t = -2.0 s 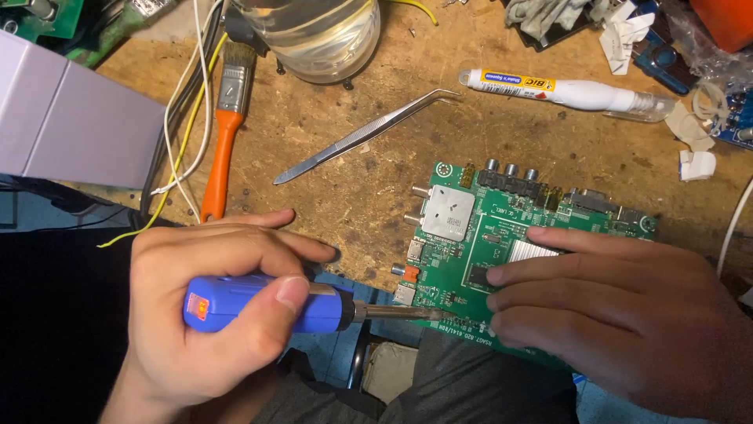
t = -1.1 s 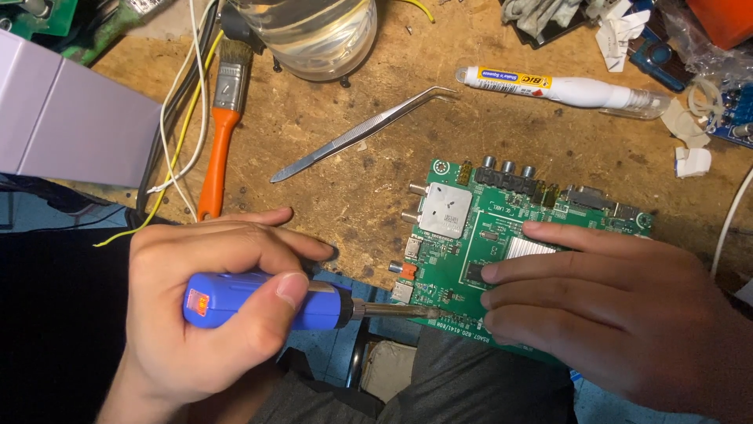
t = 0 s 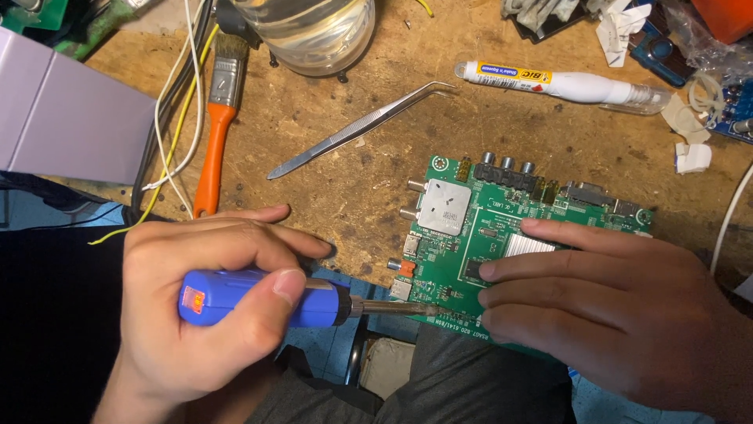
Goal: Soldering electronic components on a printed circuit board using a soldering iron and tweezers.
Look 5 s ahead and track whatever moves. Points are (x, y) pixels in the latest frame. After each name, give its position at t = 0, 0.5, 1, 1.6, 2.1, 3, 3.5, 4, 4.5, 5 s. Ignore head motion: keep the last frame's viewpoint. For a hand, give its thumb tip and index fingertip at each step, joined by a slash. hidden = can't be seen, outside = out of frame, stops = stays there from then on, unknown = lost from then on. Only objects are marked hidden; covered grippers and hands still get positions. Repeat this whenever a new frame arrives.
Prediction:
blue soldering iron: (313, 304) (313, 303) (315, 303) (315, 303) (308, 301) outside (368, 414) (361, 412) (357, 409) (355, 408)
left hand: (299, 278)/(296, 297) (300, 276)/(297, 294) (301, 274)/(296, 296) (301, 275)/(301, 292) (287, 269)/(294, 291) outside/(311, 423) (310, 422)/(325, 409) outside/(324, 417) (312, 421)/(318, 407) (316, 423)/(316, 406)
right hand: (516, 337)/(486, 321) (515, 337)/(490, 321) (515, 335)/(488, 321) (521, 332)/(489, 318) (518, 333)/(494, 319) (543, 355)/(492, 333) (521, 374)/(487, 334) outside/(478, 344) (533, 404)/(486, 343) (541, 395)/(486, 341)

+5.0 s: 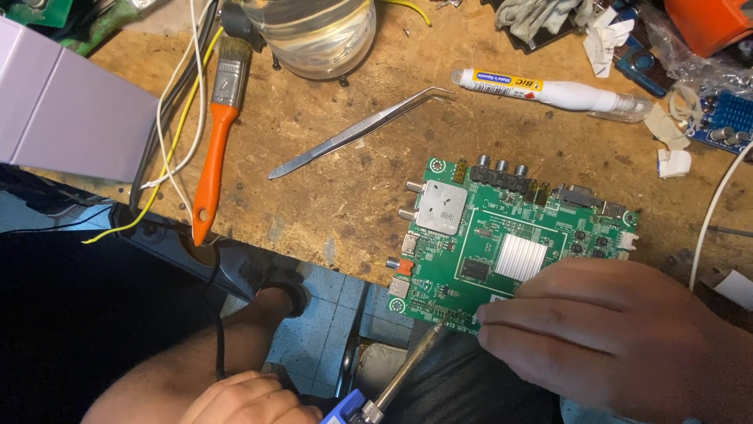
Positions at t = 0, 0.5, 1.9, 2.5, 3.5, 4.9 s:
blue soldering iron: (351, 411) (351, 411) (337, 419) (173, 352) (163, 346) (203, 342)
curved metal tweezers: (359, 128) (359, 128) (359, 128) (359, 128) (359, 128) (638, 115)
left hand: outside/(311, 410) (309, 415)/(316, 405) outside/(300, 420) (205, 398)/(180, 341) (193, 382)/(172, 341) (237, 374)/(195, 314)
right hand: (540, 386)/(485, 336) (542, 386)/(485, 336) (528, 331)/(502, 314) (587, 137)/(600, 110) (461, 173)/(447, 143) (531, 175)/(553, 137)

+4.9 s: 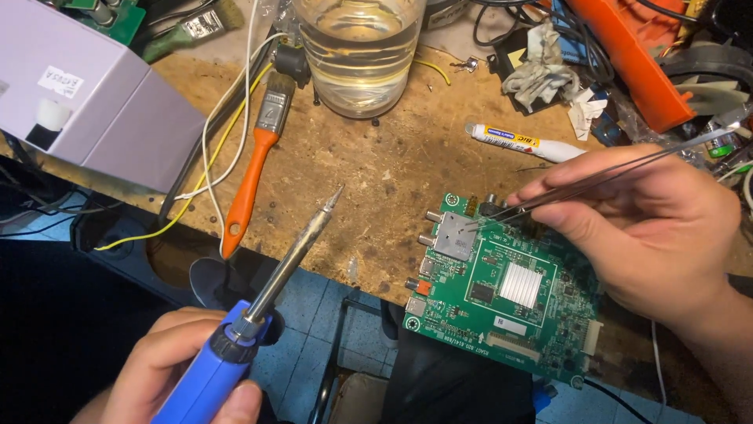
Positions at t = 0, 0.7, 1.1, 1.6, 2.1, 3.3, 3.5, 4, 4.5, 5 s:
blue soldering iron: (229, 351) (233, 334) (231, 331) outside outside (295, 423) (295, 423) (295, 423) (309, 419) (337, 414)
curved metal tweezers: (612, 172) (597, 181) (619, 200) (552, 289) (545, 290) (539, 284) (539, 283) (534, 280) stops
left hand: (258, 385)/(224, 322) (271, 350)/(247, 316) (271, 348)/(247, 321) outside/(271, 393) outside/(274, 413) outside/(291, 406) outside/(289, 408) outside/(281, 402) outside/(298, 403) outside/(322, 403)
right hand: (535, 212)/(553, 184) (524, 211)/(541, 188) (543, 248)/(553, 216) (500, 324)/(498, 307) (492, 327)/(490, 310) (491, 319)/(488, 306) stops

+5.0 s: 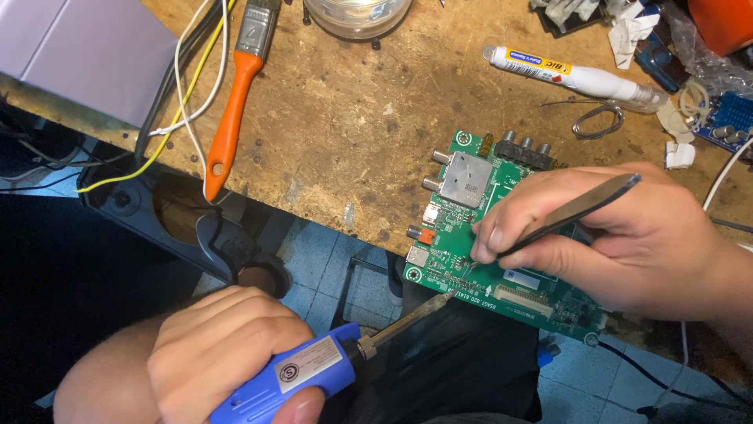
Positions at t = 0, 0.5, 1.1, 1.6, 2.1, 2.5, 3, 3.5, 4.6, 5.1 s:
blue soldering iron: (328, 359) (332, 356) (334, 358) (311, 368) (308, 368) (289, 374) (286, 372) (285, 378) (313, 269) (333, 282)
curved metal tweezers: (553, 221) (552, 221) (551, 221) (546, 219) (550, 216) outside (639, 87) (630, 95) (595, 277) (583, 326)
small coil of solder wire: (598, 120) (598, 120) (598, 120) (598, 120) (598, 120) (598, 120) (598, 120) (597, 124) (580, 234) (546, 259)
left hand: (321, 390)/(314, 348) (321, 387)/(317, 350) (328, 387)/(321, 349) (303, 404)/(297, 348) (299, 405)/(295, 349) (242, 395)/(276, 355) (239, 394)/(275, 349) outside/(276, 355) (288, 252)/(291, 276) (306, 259)/(298, 283)
right hand: (504, 259)/(495, 249) (502, 261)/(495, 250) (503, 259)/(497, 249) (502, 258)/(497, 245) (504, 258)/(497, 238) (737, 72)/outside (604, 106)/(640, 83) (611, 117)/(624, 102) (530, 258)/(544, 240) (543, 257)/(520, 244)

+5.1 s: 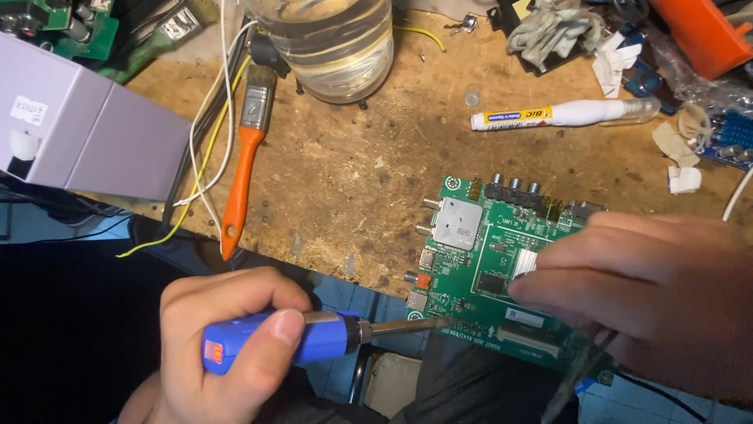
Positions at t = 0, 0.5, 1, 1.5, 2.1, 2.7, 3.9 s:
curved metal tweezers: (582, 365) (591, 384) (588, 389) stops
small coil of solder wire: (542, 299) (523, 311) stops
left hand: (298, 318)/(298, 335) (292, 314)/(300, 322) (302, 315)/(306, 324) (306, 317)/(312, 322) (308, 317)/(311, 327) stops
right hand: (539, 292)/(514, 281) (539, 354)/(512, 326) (538, 348)/(509, 327) (534, 345)/(510, 327) (531, 345)/(512, 328) (535, 349)/(513, 326) (533, 349)/(516, 322)

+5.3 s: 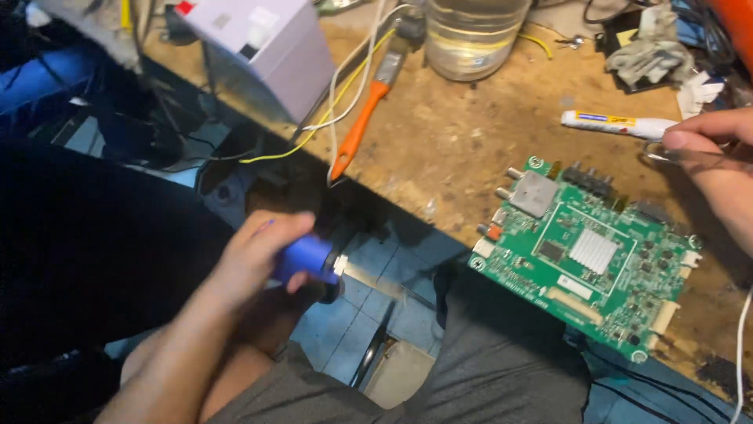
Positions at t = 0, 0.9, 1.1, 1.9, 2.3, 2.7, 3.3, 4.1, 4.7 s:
blue soldering iron: (315, 258) (331, 278) (322, 271) (322, 273) (319, 276) (318, 270) (321, 273) (321, 272) (342, 265)
curved metal tweezers: (712, 159) outside outside outside outside outside (702, 157) (689, 160) (662, 229)
left hand: (312, 218)/(306, 264) (313, 258)/(320, 271) (304, 244)/(316, 267) (297, 262)/(316, 262) (291, 267)/(317, 261) (290, 259)/(314, 257) (292, 267)/(318, 259) (292, 265)/(318, 260) (317, 252)/(331, 257)
right hand: (672, 134)/(670, 134) (697, 158)/(699, 127) (739, 183)/(712, 128) outside (715, 117)/(727, 100) (687, 134)/(697, 120) (606, 176)/(625, 167) (603, 173)/(618, 168) (574, 265)/(585, 236)

